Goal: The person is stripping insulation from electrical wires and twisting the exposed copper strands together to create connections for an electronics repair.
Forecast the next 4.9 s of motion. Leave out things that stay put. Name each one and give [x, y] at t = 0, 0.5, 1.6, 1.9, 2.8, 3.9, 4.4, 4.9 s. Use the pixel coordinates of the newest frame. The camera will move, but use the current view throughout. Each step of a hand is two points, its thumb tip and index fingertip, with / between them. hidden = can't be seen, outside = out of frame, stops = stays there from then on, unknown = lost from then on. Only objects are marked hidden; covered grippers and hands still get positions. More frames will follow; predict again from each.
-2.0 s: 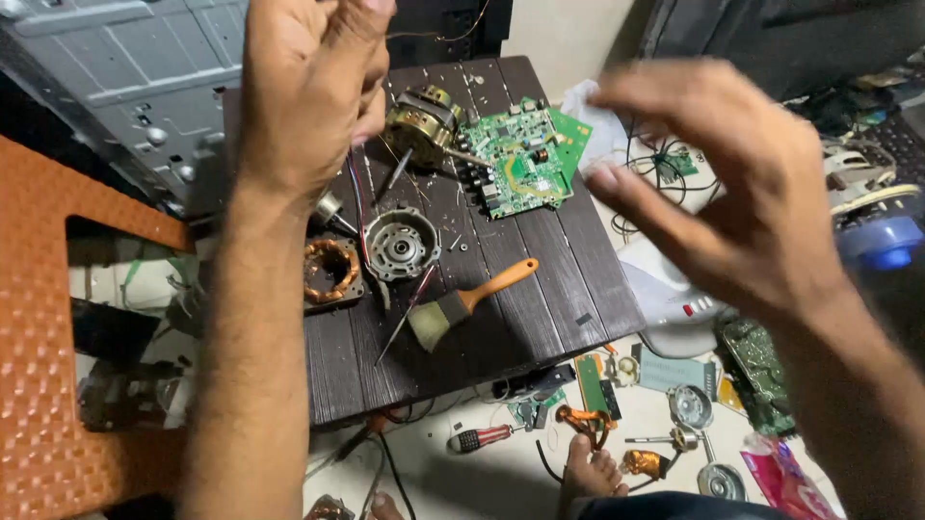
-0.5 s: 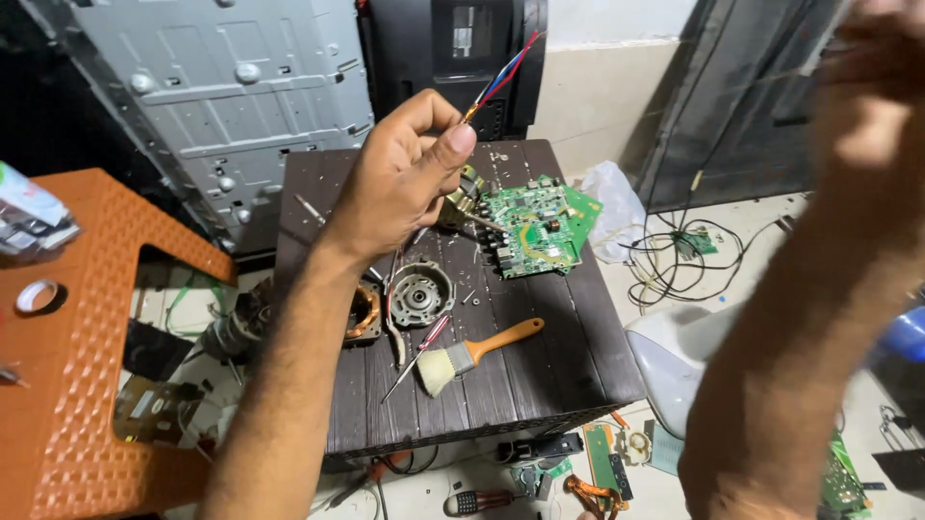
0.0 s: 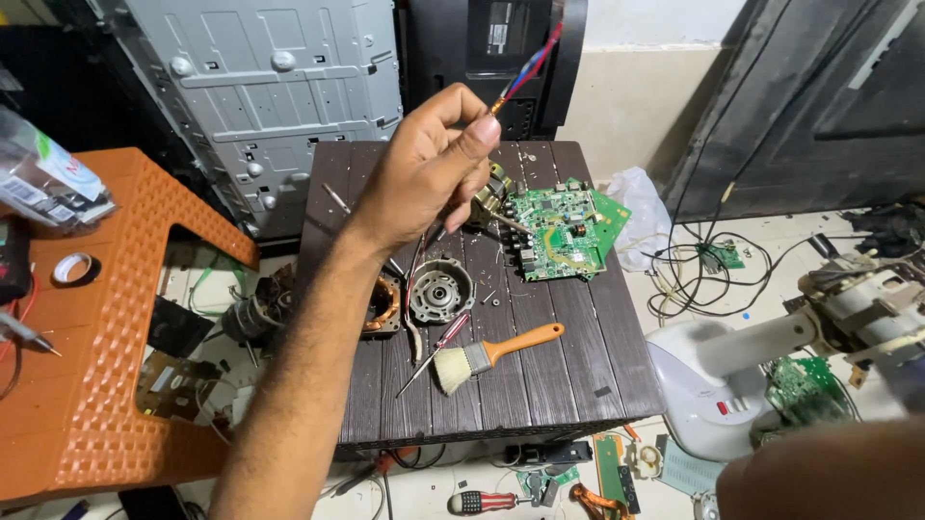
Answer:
bundle of multicolored insulated wires: [491, 113] [499, 116] [541, 142] [545, 138] [532, 142] [530, 182] [563, 177] [552, 184]
thin copper wire strand: hidden hidden [553, 133] [554, 135] [533, 157] [555, 155] [559, 154] [566, 159]
left hand: [490, 129]/[483, 145] [492, 129]/[503, 140] [533, 162]/[536, 127] [537, 156]/[542, 136] [524, 143]/[530, 143] [537, 152]/[541, 175] [550, 179]/[550, 172] [548, 188]/[557, 182]

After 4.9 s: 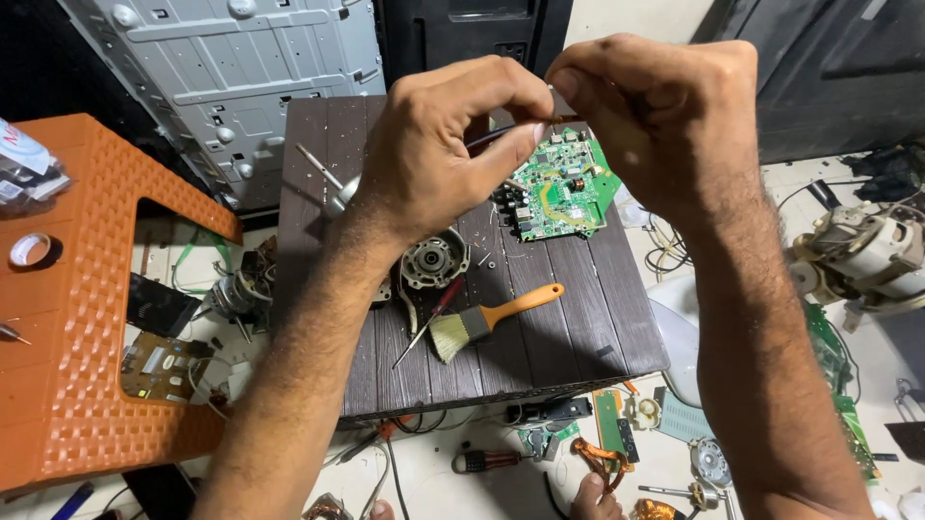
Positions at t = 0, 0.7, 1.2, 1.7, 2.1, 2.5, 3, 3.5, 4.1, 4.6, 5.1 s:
bundle of multicolored insulated wires: [538, 124] [525, 142] [560, 127] [567, 172] [552, 92] [526, 80] [581, 155] [582, 114] [523, 83] [510, 95] [545, 139]
thin copper wire strand: [552, 94] [548, 108] [549, 103] [559, 143] [557, 98] [523, 116] [552, 117] [584, 117] [530, 116] [517, 125] [519, 135]
left hand: [533, 130]/[544, 121] [522, 111]/[527, 129] [539, 137]/[536, 152] [555, 180]/[559, 179] [553, 107]/[529, 127] [512, 90]/[511, 99] [553, 156]/[544, 169] [573, 128]/[556, 143] [509, 90]/[499, 101] [495, 100]/[489, 109] [542, 137]/[520, 162]
right hand: [557, 84]/[566, 87] [549, 87]/[553, 88] [555, 82]/[568, 86] [569, 134]/[564, 115] [564, 127]/[556, 114] [535, 149]/[530, 149] [589, 121]/[589, 115] [576, 163]/[563, 159] [550, 147]/[542, 158] [543, 160]/[538, 165] [563, 124]/[566, 157]

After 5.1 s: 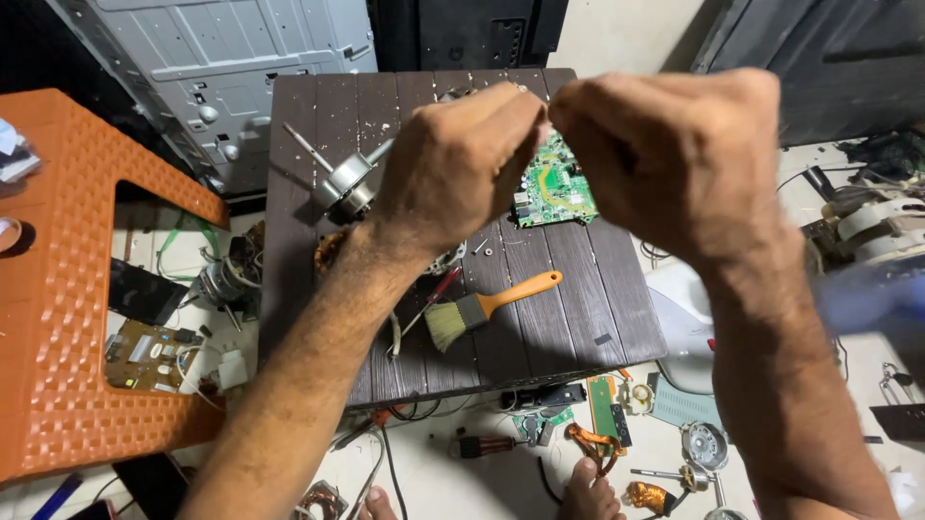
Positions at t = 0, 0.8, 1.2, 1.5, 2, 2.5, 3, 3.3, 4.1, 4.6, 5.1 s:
bundle of multicolored insulated wires: [546, 121] [528, 76] [573, 135] [613, 162] [539, 79] [621, 176] [551, 70] [538, 73] [546, 99] [534, 86] [551, 114]
thin copper wire strand: [520, 117] [524, 135] [565, 126] [595, 119] [534, 130] [608, 135] [534, 130] [522, 135] [526, 160] [521, 142] [530, 138]
left hand: [543, 120]/[520, 146] [516, 83]/[519, 100] [569, 135]/[541, 150] [597, 166]/[584, 171] [522, 88]/[525, 93] [596, 172]/[587, 179] [530, 79]/[531, 93] [525, 80]/[530, 91] [535, 111]/[529, 131] [524, 91]/[525, 105] [539, 109]/[529, 120]
right hand: [566, 105]/[569, 140] [542, 184]/[533, 176] [586, 92]/[586, 110] [599, 92]/[591, 95] [536, 188]/[525, 187] [622, 85]/[608, 86] [539, 183]/[523, 188] [540, 203]/[522, 191] [533, 215]/[519, 202] [536, 202]/[523, 193] [563, 143]/[571, 178]

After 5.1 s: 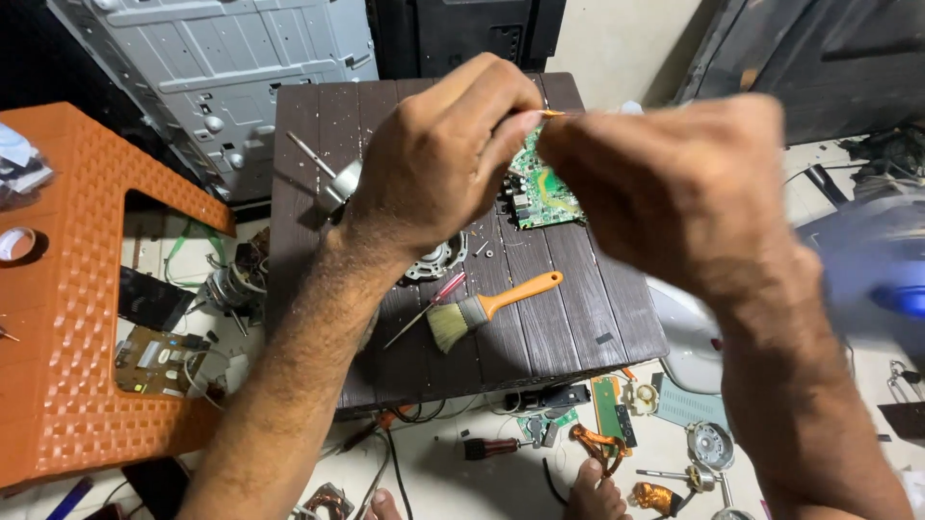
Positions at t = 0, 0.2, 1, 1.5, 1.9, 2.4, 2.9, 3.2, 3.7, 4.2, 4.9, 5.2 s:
bundle of multicolored insulated wires: [542, 113] [574, 144] [563, 75] [597, 148] [622, 147] [624, 132] [604, 98] [550, 61] [603, 142] [636, 133] [570, 86] [580, 85]
thin copper wire strand: [522, 137] [525, 136] [540, 130] [579, 126] [610, 124] [629, 129] [605, 102] [538, 109] hidden hidden [584, 135] [594, 129]
left hand: [530, 108]/[521, 119] [554, 144]/[554, 146] [541, 90]/[552, 85] [579, 152]/[578, 157] [607, 161]/[605, 161] [608, 145]/[613, 141] [590, 111]/[594, 105] [536, 72]/[534, 72] [592, 146]/[581, 152] [633, 145]/[617, 153] [555, 86]/[560, 80] [560, 92]/[572, 83]
right hand: [553, 141]/[562, 176] [621, 70]/[625, 90] [538, 188]/[525, 188] [646, 84]/[656, 62] [596, 99]/[581, 106] [582, 134]/[566, 124] [572, 132]/[568, 136] [530, 180]/[516, 176] [648, 85]/[655, 89] [604, 124]/[585, 113] [598, 153]/[615, 139] [604, 179]/[621, 166]

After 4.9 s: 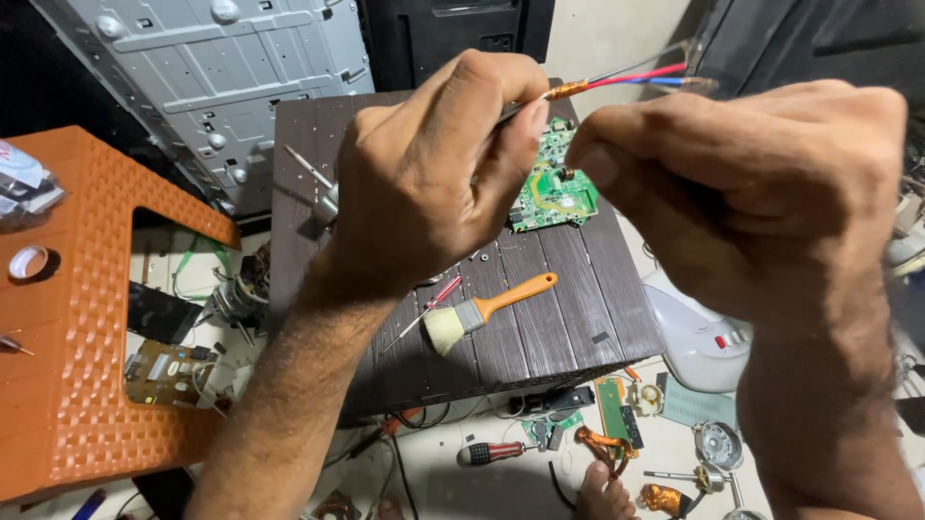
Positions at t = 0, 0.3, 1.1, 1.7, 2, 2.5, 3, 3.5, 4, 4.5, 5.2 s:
bundle of multicolored insulated wires: [548, 95] [556, 94] [579, 130] [598, 164] [638, 217] [593, 132] [543, 93] [523, 98] [542, 100] [533, 101] [533, 98]
thin copper wire strand: [564, 142] [573, 136] [605, 128] [623, 148] [645, 161] [598, 131] [551, 168] [555, 179] [553, 179] [547, 189] [559, 192]
left hand: [534, 96]/[537, 91] [539, 101]/[547, 93] [565, 134]/[561, 136] [587, 162]/[576, 162] [603, 212]/[622, 214] [580, 136]/[580, 139] [521, 94]/[534, 81] [505, 110]/[513, 98] [529, 107]/[529, 116] [522, 115]/[527, 109] [510, 111]/[522, 104]
right hand: [579, 159]/[593, 145] [586, 184]/[600, 171] [620, 194]/[628, 178] [628, 178]/[630, 172] [670, 108]/[670, 97] [574, 156]/[559, 159] [562, 226]/[562, 212] [574, 244]/[569, 219] [574, 252]/[566, 221] [571, 253]/[556, 233] [585, 267]/[582, 223]

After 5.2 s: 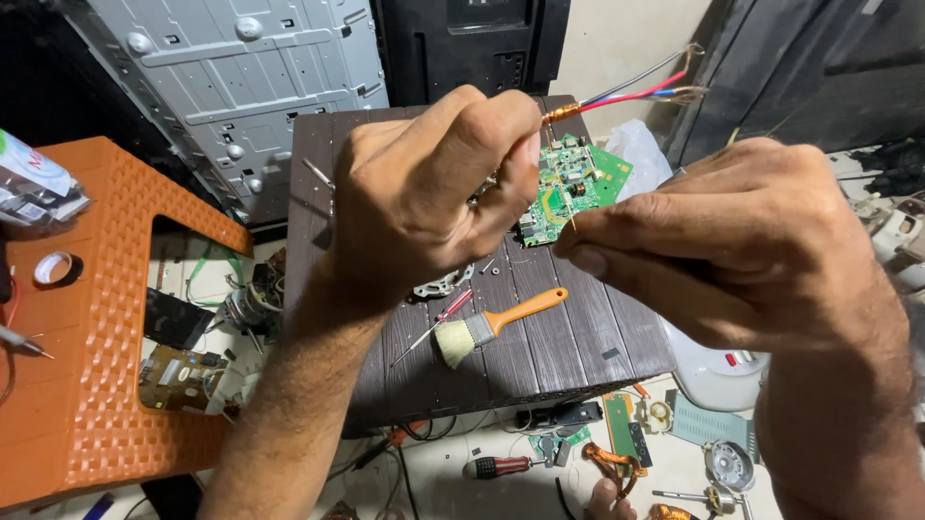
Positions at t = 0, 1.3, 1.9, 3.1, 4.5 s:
bundle of multicolored insulated wires: [543, 118] [566, 143] [655, 250] [671, 252] [577, 140]
thin copper wire strand: [568, 207] [597, 169] [630, 184] [662, 180] [597, 224]
left hand: [522, 130]/[534, 124] [543, 145]/[549, 145] [629, 258]/[641, 254] [627, 250]/[655, 240] [543, 142]/[554, 151]
right hand: [593, 278]/[590, 236] [631, 206]/[647, 210] [637, 119]/[630, 126] [691, 118]/[679, 113] [596, 281]/[594, 264]

